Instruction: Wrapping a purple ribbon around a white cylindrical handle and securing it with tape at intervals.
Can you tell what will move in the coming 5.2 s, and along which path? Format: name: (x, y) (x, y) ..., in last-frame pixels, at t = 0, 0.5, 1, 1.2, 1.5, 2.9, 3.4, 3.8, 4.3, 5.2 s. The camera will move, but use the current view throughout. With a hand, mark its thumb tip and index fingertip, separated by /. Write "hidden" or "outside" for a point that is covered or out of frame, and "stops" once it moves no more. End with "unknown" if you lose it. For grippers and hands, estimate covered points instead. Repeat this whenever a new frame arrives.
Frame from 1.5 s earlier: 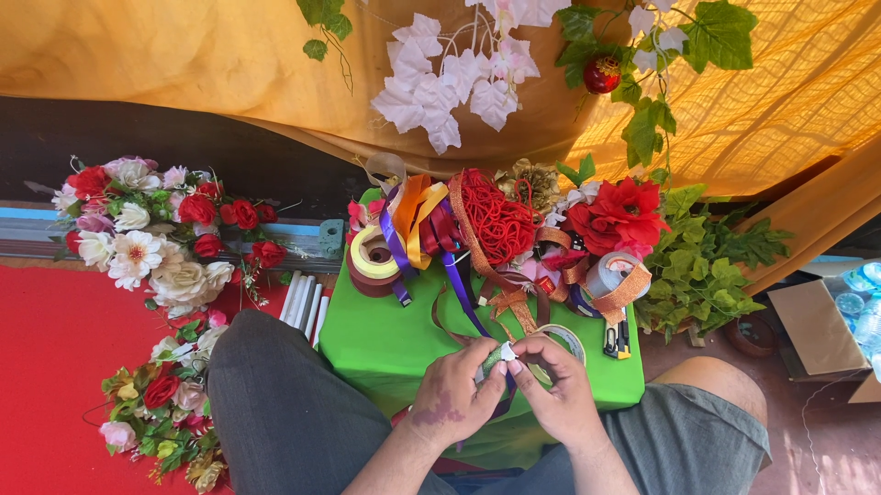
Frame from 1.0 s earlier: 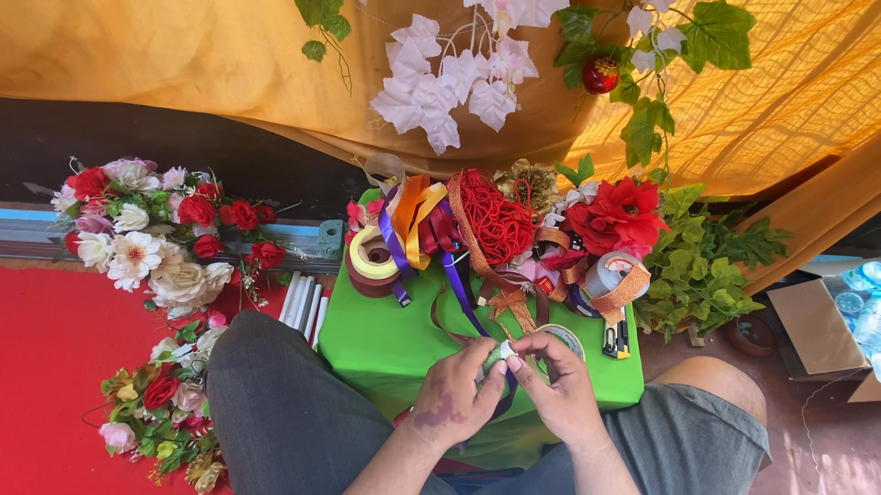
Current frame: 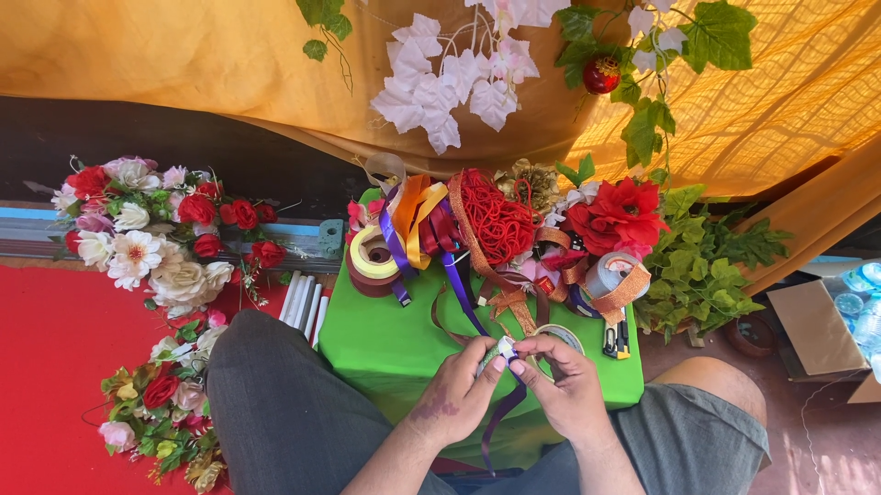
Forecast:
left hand: (502, 357)/(504, 352) (503, 356)/(506, 352) (500, 353)/(505, 358) (497, 355)/(508, 364) (505, 363)/(512, 359) (510, 369)/(507, 359) stops
right hand: (513, 365)/(516, 347) (515, 366)/(515, 346) (519, 369)/(524, 357) (517, 367)/(520, 357) (514, 366)/(517, 358) (513, 363)/(512, 361) (512, 363)/(512, 362) (513, 362)/(512, 360) (517, 366)/(521, 370) (516, 359)/(520, 353)

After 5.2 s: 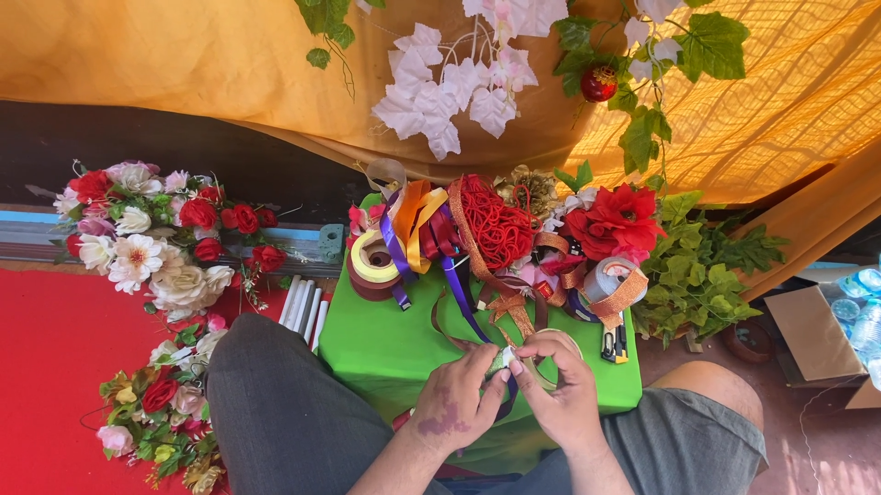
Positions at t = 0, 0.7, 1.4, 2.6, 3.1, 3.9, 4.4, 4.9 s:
white cylindrical handle with green wrapping and red end: (472, 381) (469, 381) (471, 381) (495, 378) (483, 364) (484, 368) (490, 379) (488, 365)
purple satin ribbon strip: (507, 404) (507, 397) (513, 414) (511, 375) (505, 387) (511, 402) (517, 399) (516, 394)
left hand: (505, 374)/(499, 355) (506, 375)/(498, 351) (490, 355)/(492, 353) (500, 367)/(505, 367) (499, 357)/(501, 352) (498, 360)/(504, 366) (498, 367)/(517, 372) (507, 371)/(503, 361)

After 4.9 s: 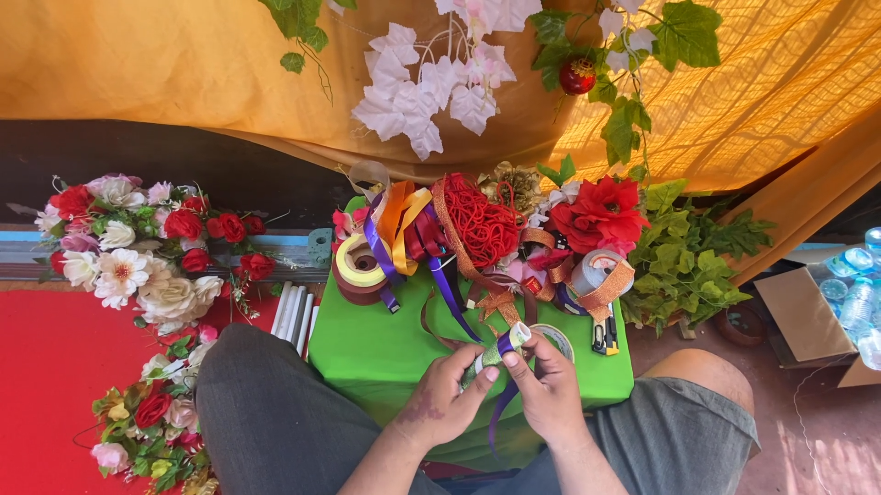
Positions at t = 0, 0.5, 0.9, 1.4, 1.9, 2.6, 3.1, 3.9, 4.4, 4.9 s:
white cylindrical handle with green wrapping and red end: (479, 364) (475, 358) (475, 355) (478, 366) (482, 381) (475, 355) (480, 362) (488, 361) (484, 347) (482, 351)
purple satin ribbon strip: (508, 392) (507, 390) (509, 389) (511, 390) (507, 392) (507, 381) (510, 380) (514, 359) (509, 347) (505, 348)
left hand: (497, 370)/(494, 360) (488, 354)/(499, 353) (485, 356)/(495, 366) (487, 360)/(497, 376) (490, 369)/(504, 388) (480, 353)/(495, 368) (481, 356)/(494, 379) (491, 362)/(500, 371) (484, 353)/(498, 363) (483, 354)/(494, 362)
right hand: (506, 354)/(505, 351) (504, 355)/(503, 356) (502, 355)/(501, 355) (500, 355)/(502, 351) (501, 365)/(494, 366) (503, 352)/(500, 358) (502, 354)/(502, 354) (510, 353)/(504, 355) (512, 351)/(514, 350) (510, 353)/(511, 355)

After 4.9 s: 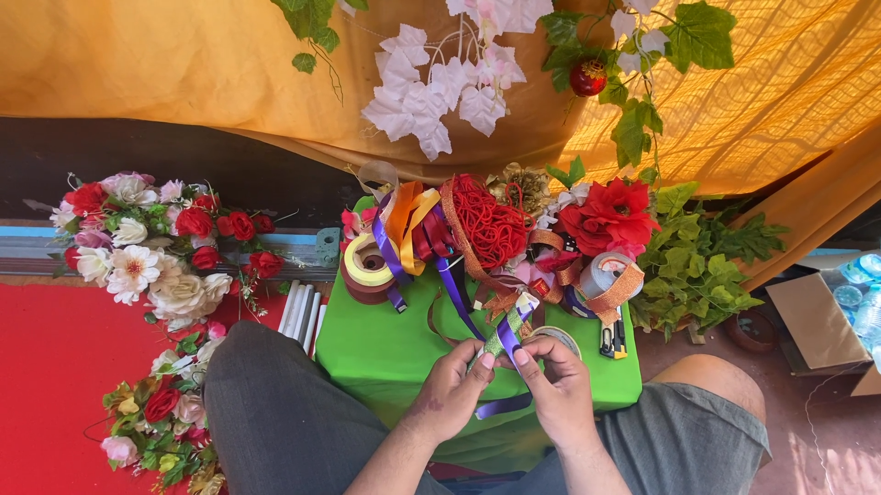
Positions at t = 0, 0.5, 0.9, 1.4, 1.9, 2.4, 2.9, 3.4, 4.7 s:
white cylindrical handle with green wrapping and red end: (490, 352) (490, 354) (491, 357) (496, 366) (500, 380) (500, 353) (495, 344) (500, 353) (501, 348)
left hand: (491, 355)/(502, 363) (484, 347)/(490, 374) (485, 348)/(499, 372) (490, 355)/(501, 387) (489, 362)/(509, 410) (500, 361)/(509, 362) (491, 352)/(502, 364) (494, 360)/(509, 373) (497, 356)/(506, 361)
right hand: (518, 354)/(520, 356) (515, 356)/(517, 359) (515, 356)/(517, 359) (514, 357)/(515, 354) (513, 372)/(501, 372) (514, 352)/(518, 354) (512, 354)/(510, 355) (511, 357)/(510, 357) (512, 355)/(515, 364)

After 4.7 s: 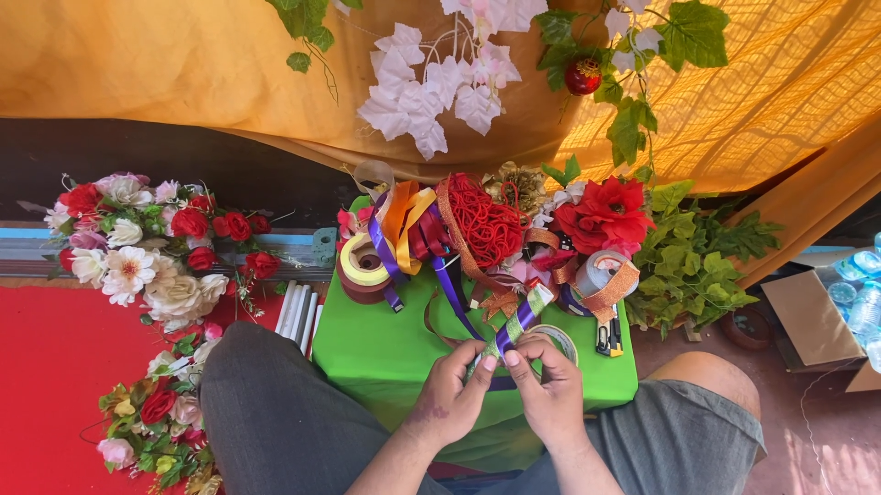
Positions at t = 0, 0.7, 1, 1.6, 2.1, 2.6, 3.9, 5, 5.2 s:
white cylindrical handle with green wrapping and red end: (497, 346) (497, 341) (502, 352) (510, 342) (499, 333) (501, 332) (515, 334) (516, 343) (519, 340)
purple satin ribbon strip: (507, 341) (502, 338) (506, 346) (515, 338) (505, 329) (504, 330) (523, 327) (522, 336) (525, 335)
left hand: (494, 355)/(502, 359) (486, 353)/(499, 372) (487, 365)/(499, 388) (499, 363)/(503, 357) (490, 353)/(493, 354) (487, 354)/(495, 361) (495, 360)/(501, 365) (484, 365)/(499, 389) (481, 353)/(499, 371)
right hand: (508, 354)/(511, 363) (505, 356)/(505, 358) (503, 366)/(503, 355) (513, 351)/(518, 356) (508, 353)/(510, 356) (508, 352)/(509, 353) (511, 350)/(514, 352) (507, 368)/(495, 343) (503, 362)/(496, 359)

